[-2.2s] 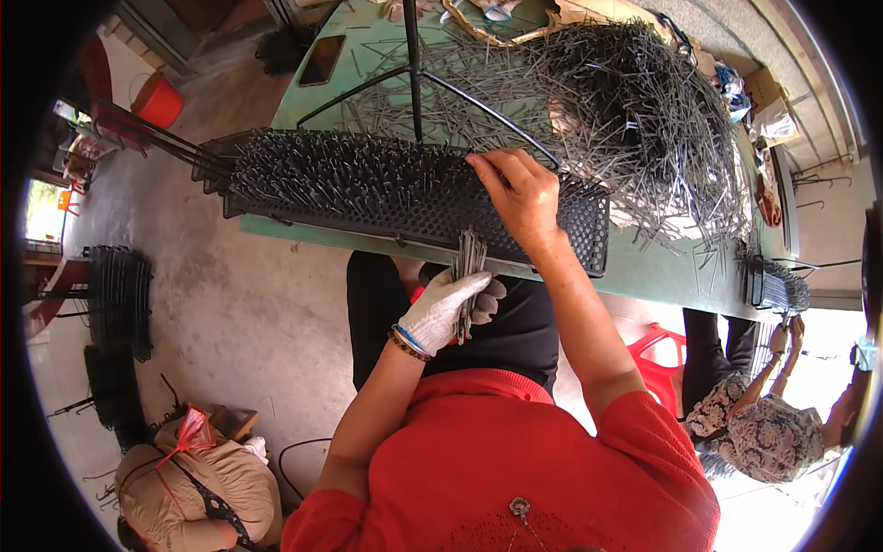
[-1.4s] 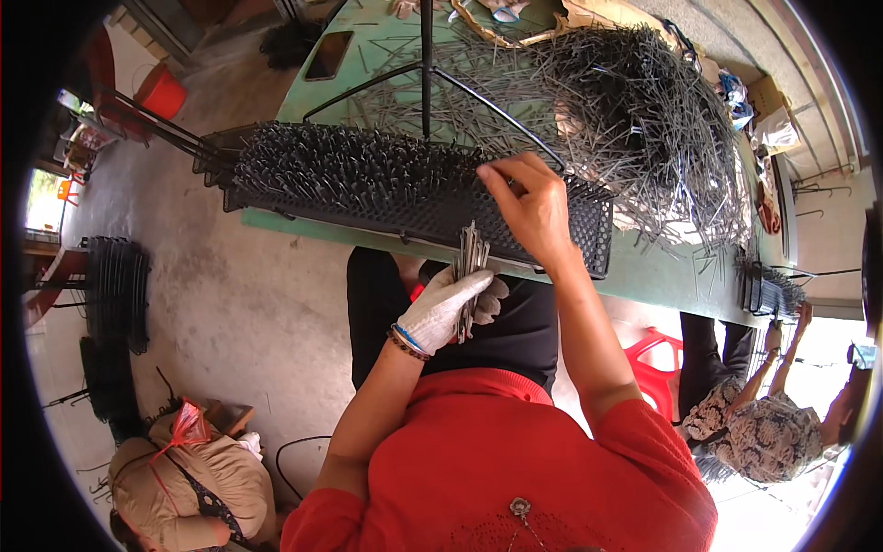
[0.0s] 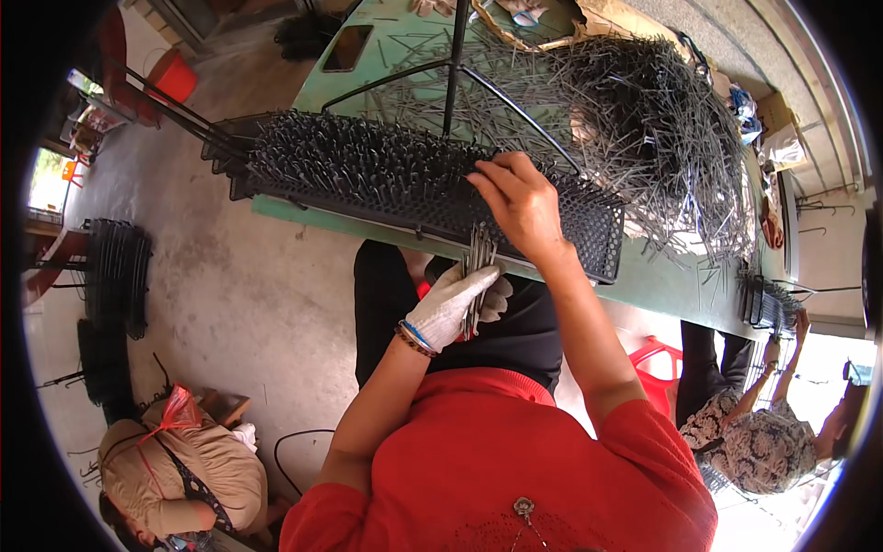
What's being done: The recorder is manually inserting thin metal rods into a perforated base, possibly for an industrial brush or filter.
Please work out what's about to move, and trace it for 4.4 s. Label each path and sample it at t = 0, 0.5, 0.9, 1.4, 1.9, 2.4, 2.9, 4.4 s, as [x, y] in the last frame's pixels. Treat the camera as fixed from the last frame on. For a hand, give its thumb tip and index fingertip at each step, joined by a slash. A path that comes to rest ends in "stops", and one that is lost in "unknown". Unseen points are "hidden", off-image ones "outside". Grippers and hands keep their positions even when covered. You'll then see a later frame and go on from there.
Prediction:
bundle of thin metal rods: [476, 273] [484, 271] [480, 275] [478, 274] [477, 272] [499, 274] stops
left hand: [490, 269]/[499, 273] [502, 276]/[508, 279] [496, 270]/[504, 277] [495, 268]/[502, 274] [492, 270]/[501, 272] [514, 281]/[519, 285] [501, 264]/[511, 273] [511, 275]/[518, 278]
right hand: [478, 180]/[486, 170] [513, 182]/[510, 186] [514, 163]/[520, 156] [494, 176]/[498, 167] [494, 183]/[501, 177] [511, 221]/[517, 224] [529, 163]/[534, 161] [540, 167]/[545, 170]

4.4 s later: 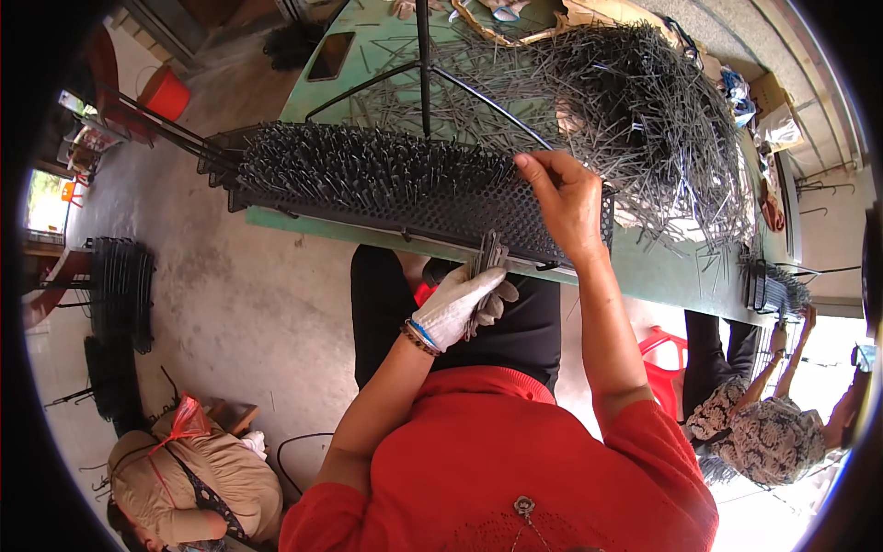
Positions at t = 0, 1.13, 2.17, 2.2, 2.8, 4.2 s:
right hand: [519, 161]/[525, 164] [496, 177]/[502, 169] [501, 188]/[501, 170] [498, 194]/[499, 178] [535, 186]/[537, 187] [501, 179]/[507, 167]

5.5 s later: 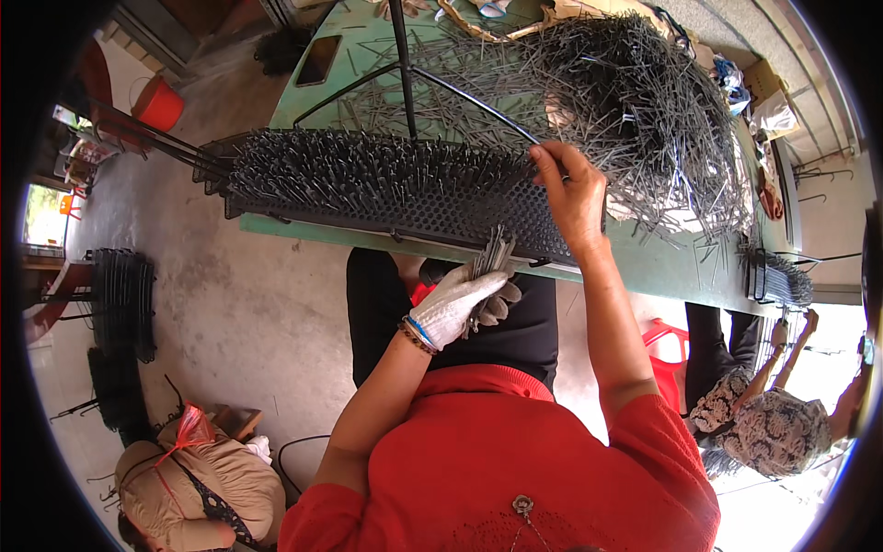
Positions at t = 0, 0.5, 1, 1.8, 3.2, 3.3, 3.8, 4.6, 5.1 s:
thin metal rod: hidden hidden hidden hidden hidden hidden hidden [530, 228] [547, 170]
right hand: [536, 153]/[537, 150] [527, 161]/[530, 154] [524, 160]/[526, 153] [512, 175]/[516, 164] [518, 182]/[519, 172] [521, 183]/[519, 169] [513, 189]/[507, 174] [546, 196]/[539, 201] [552, 152]/[549, 147]

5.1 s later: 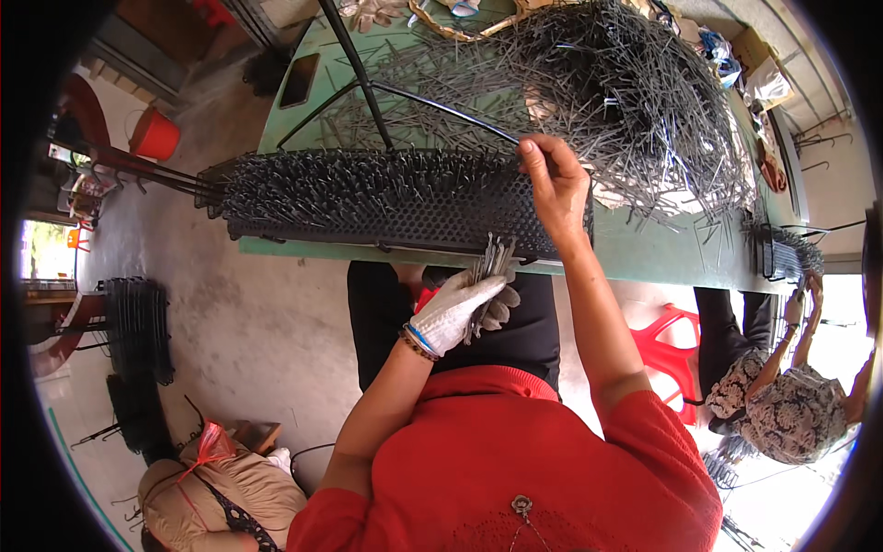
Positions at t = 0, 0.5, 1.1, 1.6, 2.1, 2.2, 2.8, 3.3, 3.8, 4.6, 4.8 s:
right hand: [525, 147]/[523, 142] [511, 151]/[513, 144] [513, 154]/[515, 148] [503, 163]/[505, 154] [500, 163]/[502, 147] [499, 164]/[498, 147] [501, 165]/[498, 150] [498, 174]/[494, 158] [503, 177]/[498, 159] [519, 199]/[517, 185] [518, 227]/[518, 221]

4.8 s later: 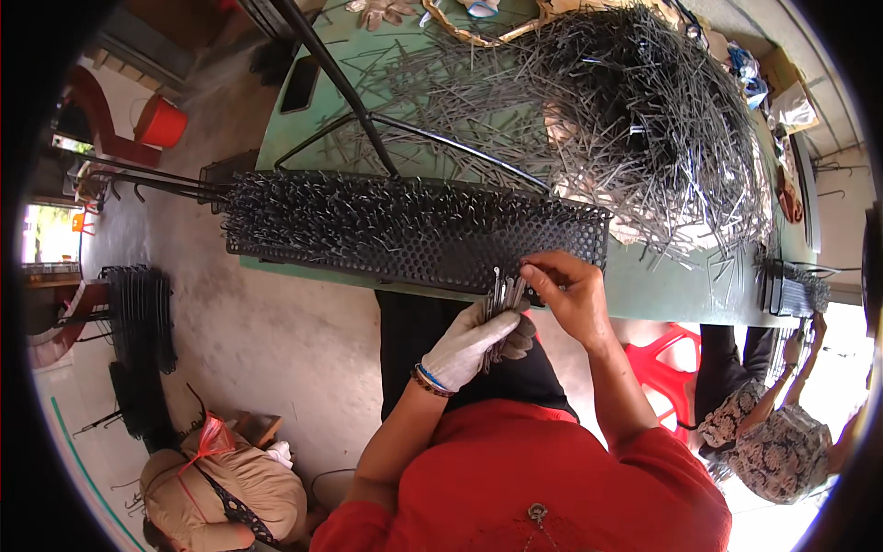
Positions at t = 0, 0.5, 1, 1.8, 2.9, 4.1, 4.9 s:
thin metal rod: [517, 293] [534, 282] [559, 218] hidden hidden hidden hidden
right hand: [528, 272]/[527, 263] [565, 245]/[562, 240] [575, 213]/[580, 202] [546, 217]/[549, 202] [555, 212]/[559, 200] [564, 234]/[562, 232] [559, 214]/[562, 206]

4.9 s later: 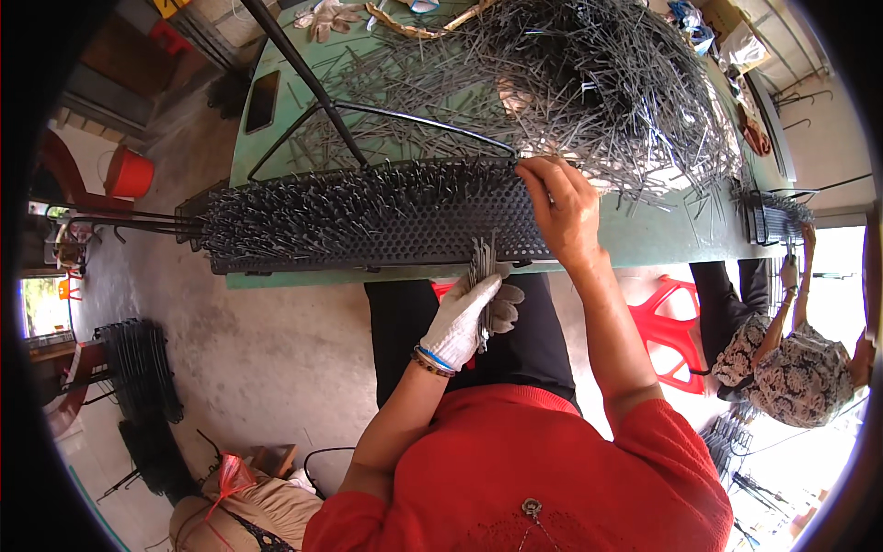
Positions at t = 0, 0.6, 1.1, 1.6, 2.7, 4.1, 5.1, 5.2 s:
left hand: [494, 279]/[507, 274] [495, 275]/[507, 270] [501, 277]/[513, 273] [501, 279]/[516, 273] [510, 283]/[522, 282] stops
right hand: [528, 170]/[529, 161] [510, 190]/[511, 181] [542, 169]/[539, 165] [517, 170]/[521, 159] [558, 168]/[553, 172] [534, 169]/[539, 161] [523, 179]/[527, 164] [522, 181]/[525, 167]

